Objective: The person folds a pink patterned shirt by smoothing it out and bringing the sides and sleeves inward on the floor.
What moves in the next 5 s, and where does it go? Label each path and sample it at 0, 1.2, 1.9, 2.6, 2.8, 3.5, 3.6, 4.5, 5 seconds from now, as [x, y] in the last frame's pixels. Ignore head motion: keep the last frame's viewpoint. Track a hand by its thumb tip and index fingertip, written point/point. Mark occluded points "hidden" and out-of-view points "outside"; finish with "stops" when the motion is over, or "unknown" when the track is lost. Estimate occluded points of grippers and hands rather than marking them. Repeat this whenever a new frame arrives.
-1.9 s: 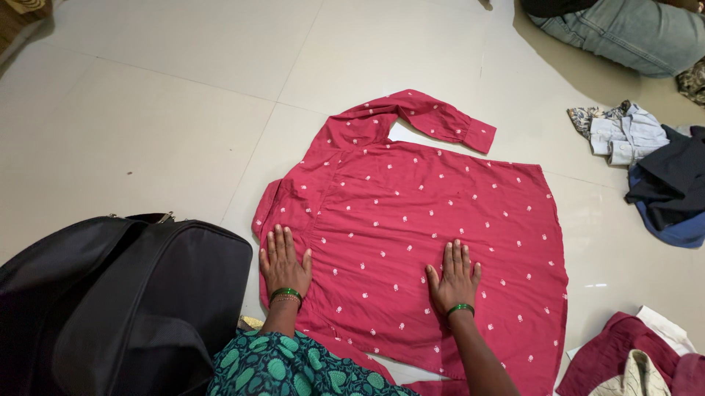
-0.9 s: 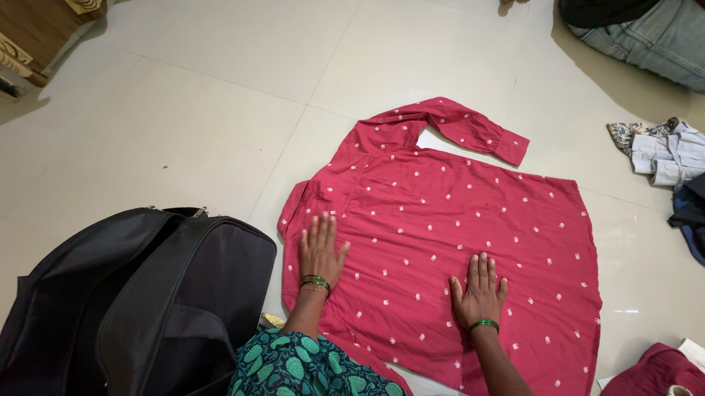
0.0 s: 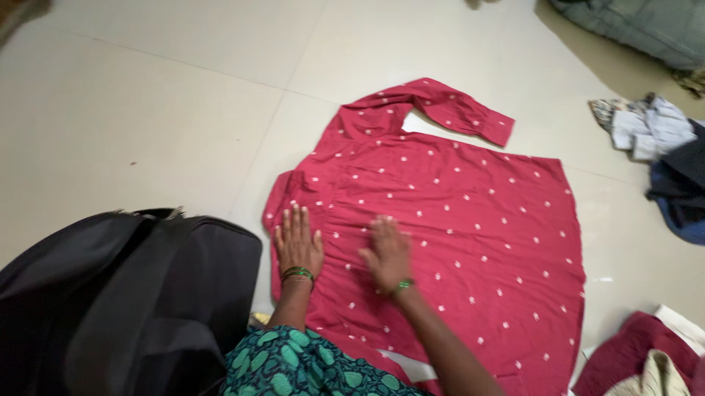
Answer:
left hand: [317, 231]/[302, 207] [312, 230]/[298, 204] [312, 229]/[296, 203] [312, 230]/[296, 204] [312, 231]/[295, 205] [311, 231]/[296, 205] [310, 227]/[294, 202] [332, 201]/[323, 183] [334, 203]/[331, 195]
right hand: [363, 250]/[377, 220] [408, 231]/[426, 205] [506, 250]/[525, 231] [353, 236]/[354, 206] [384, 215]/[388, 187] [431, 209]/[448, 189] [430, 210]/[447, 189] [423, 180]/[432, 165] [384, 155]/[391, 138]

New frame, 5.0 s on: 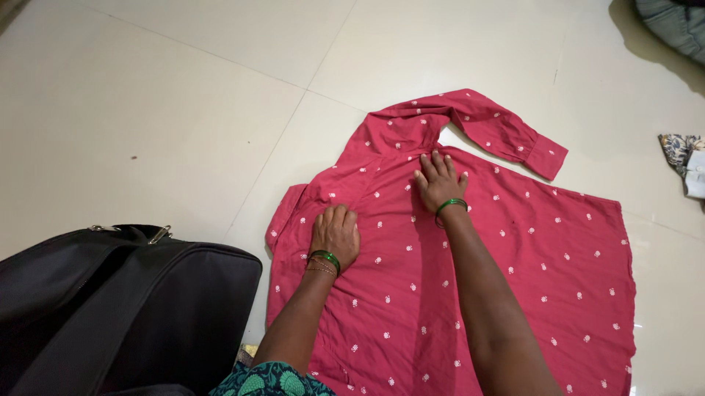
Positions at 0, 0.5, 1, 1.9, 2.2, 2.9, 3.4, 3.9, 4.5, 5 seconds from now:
pink patterned shirt: [454, 273] [444, 274] [437, 276] [434, 274] [440, 274] [455, 273] [452, 270] [448, 274] [448, 273] [441, 274]
left hand: [355, 227]/[352, 218] [353, 223]/[347, 196] [361, 225]/[350, 191] [358, 226]/[348, 192] [361, 224]/[349, 191] [347, 203]/[341, 188] [361, 172]/[348, 149] [356, 180]/[343, 153] [363, 190]/[348, 164] [348, 210]/[337, 180]
right hand: [416, 176]/[425, 157] [374, 224]/[386, 192] [591, 259]/[619, 247] [550, 218]/[571, 198] [586, 228]/[621, 223] [502, 246]/[526, 225] [503, 245]/[528, 224] [503, 245]/[529, 223] stops

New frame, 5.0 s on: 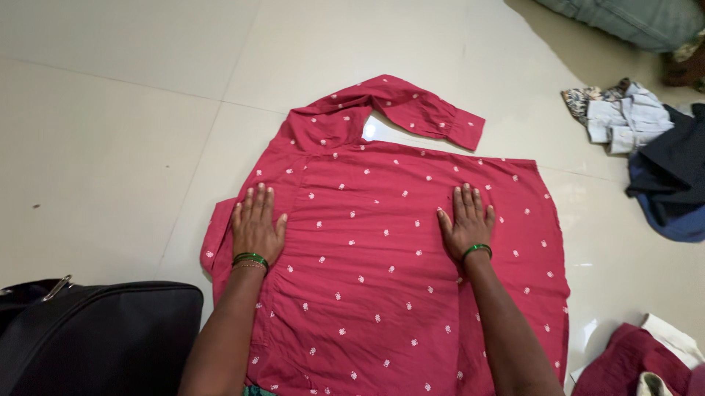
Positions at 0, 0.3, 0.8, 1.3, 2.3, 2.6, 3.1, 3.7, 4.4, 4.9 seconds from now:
pink patterned shirt: [388, 257] [386, 260] [385, 257] [390, 260] [386, 256] [387, 255] [385, 250] [400, 257] [405, 260] [395, 253]
left hand: [284, 215]/[267, 188] [283, 219]/[266, 191] [285, 217]/[269, 190] [286, 218]/[271, 189] [295, 217]/[276, 186] [293, 215]/[274, 186] [294, 213]/[274, 184] [296, 208]/[280, 182] [276, 276]/[264, 244] [279, 277]/[266, 246]
right hand: [441, 212]/[459, 188] [405, 199]/[424, 176] [363, 200]/[374, 169] [533, 217]/[558, 203] [510, 259]/[525, 237] [524, 256]/[552, 245] [430, 282]/[447, 251] [490, 295]/[518, 276] [492, 293]/[520, 273] [302, 325]/[318, 281]

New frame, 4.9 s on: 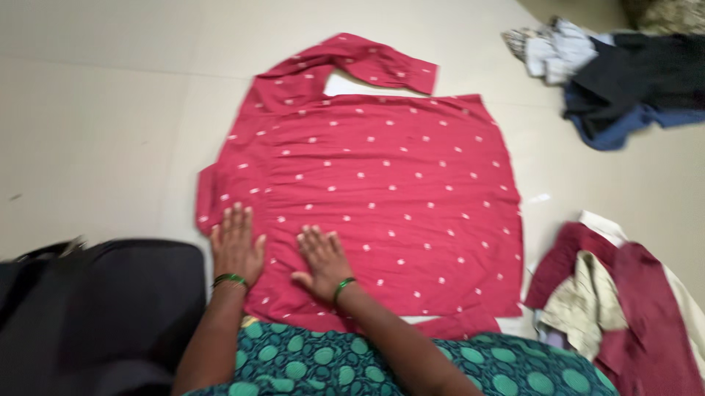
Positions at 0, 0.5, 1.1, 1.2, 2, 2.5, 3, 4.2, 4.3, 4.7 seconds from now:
pink patterned shirt: [368, 200] [359, 200] [359, 199] [360, 202] [377, 203] [378, 203] [376, 175] [364, 183] [362, 184] [371, 179]
left hand: [262, 235]/[245, 207] [261, 238]/[245, 209] [255, 238]/[236, 214] [254, 243]/[235, 218] [307, 322]/[315, 305] [314, 302]/[315, 294] [289, 150]/[281, 129] [238, 234]/[223, 207] [258, 236]/[241, 208] [293, 241]/[281, 214]
right hand: [290, 274]/[300, 235] [485, 236]/[504, 214] [470, 286]/[484, 298] [517, 299]/[528, 299] [492, 303]/[482, 296] [500, 304]/[493, 295] [507, 191]/[507, 187] [509, 225]/[515, 216] [486, 216]/[489, 213] [393, 278]/[397, 266]

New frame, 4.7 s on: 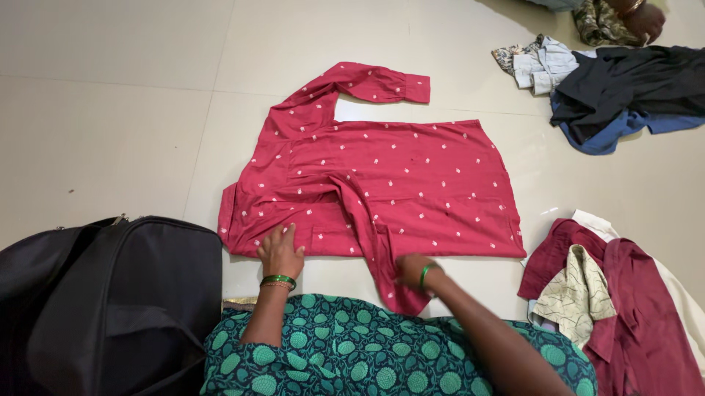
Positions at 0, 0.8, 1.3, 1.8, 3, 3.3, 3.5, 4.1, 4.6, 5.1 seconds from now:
pink patterned shirt: [372, 190] [363, 188] [362, 189] [365, 195] [357, 191] [360, 194] [368, 193] [374, 191] [365, 193] [355, 189]
left hand: [302, 251]/[291, 226] [323, 250]/[306, 219] [325, 252]/[306, 221] [320, 247]/[303, 217] [314, 246]/[301, 217] [312, 246]/[299, 217] [305, 237]/[294, 212] [294, 232]/[277, 206] [296, 228]/[287, 205] [316, 242]/[311, 214]
right hand: [398, 284]/[401, 272] [343, 262]/[343, 230] [531, 206]/[543, 205] [489, 210]/[502, 211] [488, 205]/[496, 189] [487, 216]/[492, 208] [489, 206]/[495, 205] [505, 203]/[505, 199] [478, 193]/[488, 185] [356, 244]/[359, 212]

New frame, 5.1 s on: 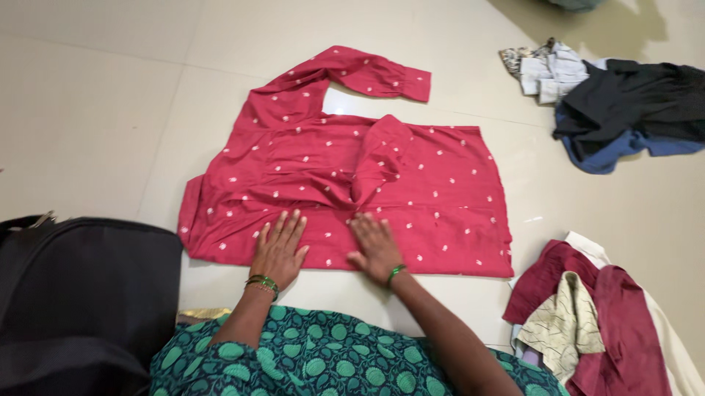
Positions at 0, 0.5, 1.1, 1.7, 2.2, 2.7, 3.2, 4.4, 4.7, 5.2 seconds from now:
pink patterned shirt: [352, 194] [354, 192] [373, 200] [370, 200] [364, 203] [364, 198] [359, 200] [363, 202] [373, 217] [385, 224]
left hand: [306, 248]/[302, 216] [308, 247]/[305, 216] [306, 247]/[296, 217] [307, 236]/[282, 208] [291, 253]/[249, 213] [291, 259]/[251, 212] [292, 260]/[250, 216] [290, 257]/[250, 210] [294, 269]/[255, 221] [351, 282]/[338, 240]
right hand: [348, 253]/[355, 218] [481, 210]/[505, 202] [399, 236]/[424, 217] [397, 236]/[422, 216] [394, 236]/[420, 217] [279, 274]/[282, 242] [358, 244]/[369, 214] [450, 240]/[472, 221] [455, 257]/[479, 238] [387, 273]/[420, 243]

